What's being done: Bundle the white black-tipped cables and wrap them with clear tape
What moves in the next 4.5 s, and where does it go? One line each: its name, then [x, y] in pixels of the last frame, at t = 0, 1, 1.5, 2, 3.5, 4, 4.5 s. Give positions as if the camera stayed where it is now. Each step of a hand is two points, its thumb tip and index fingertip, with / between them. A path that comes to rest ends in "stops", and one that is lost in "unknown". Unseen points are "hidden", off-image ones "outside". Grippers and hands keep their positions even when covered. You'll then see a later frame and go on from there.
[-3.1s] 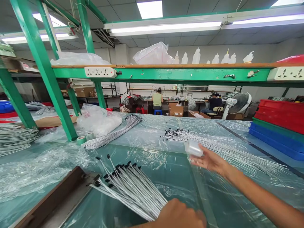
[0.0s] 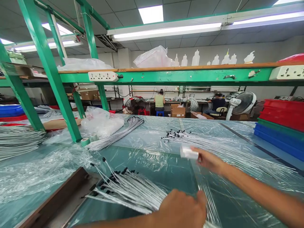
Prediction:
bundle of white black-tipped cables: [145, 196] [180, 183] [173, 148] [178, 143] [144, 204] [141, 205] [138, 206]
roll of clear tape: [189, 153] [202, 102] [190, 155] [179, 203] [189, 189] [189, 190] [187, 163]
left hand: outside/[199, 196] [173, 191]/[177, 180] [169, 159]/[171, 158] [176, 154]/[182, 153] outside unknown
right hand: [190, 150]/[191, 155] [211, 98]/[199, 99] outside/[194, 216] [186, 214]/[181, 206] [194, 194]/[196, 227] [194, 179]/[198, 196] [188, 166]/[190, 168]

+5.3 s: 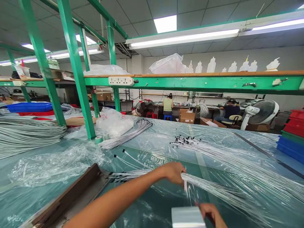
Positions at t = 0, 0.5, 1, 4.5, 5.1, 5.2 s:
bundle of white black-tipped cables: [184, 177] [188, 178] [189, 180] [195, 170] stops
roll of clear tape: [197, 194] [193, 213] stops
left hand: [187, 193]/[185, 183] [196, 191]/[187, 185] [188, 192]/[190, 189] [203, 187]/[196, 176] [194, 176]/[196, 174] [193, 175]/[195, 173]

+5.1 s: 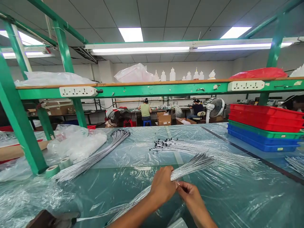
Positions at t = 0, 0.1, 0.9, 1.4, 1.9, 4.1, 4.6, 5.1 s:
bundle of white black-tipped cables: [172, 177] [172, 176] [176, 163] [166, 168] [170, 160] [148, 169] [151, 169] [144, 175]
left hand: [172, 183]/[173, 181] [172, 183]/[173, 180] [181, 174]/[178, 170] [167, 181]/[162, 174] [160, 160]/[164, 154] [145, 153]/[144, 156] [150, 155]/[149, 155] [147, 163]/[149, 158]
right hand: [174, 183]/[171, 188] [173, 182]/[171, 188] [175, 206]/[175, 200] [194, 193]/[191, 189] [182, 162]/[180, 162] [171, 203]/[168, 181] unknown

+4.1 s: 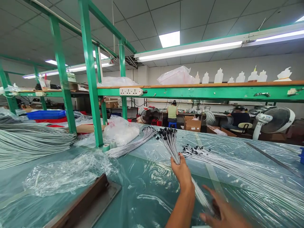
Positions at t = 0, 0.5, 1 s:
left hand: [181, 151]/[179, 154] [189, 155]/[186, 154] [184, 161]/[185, 157]

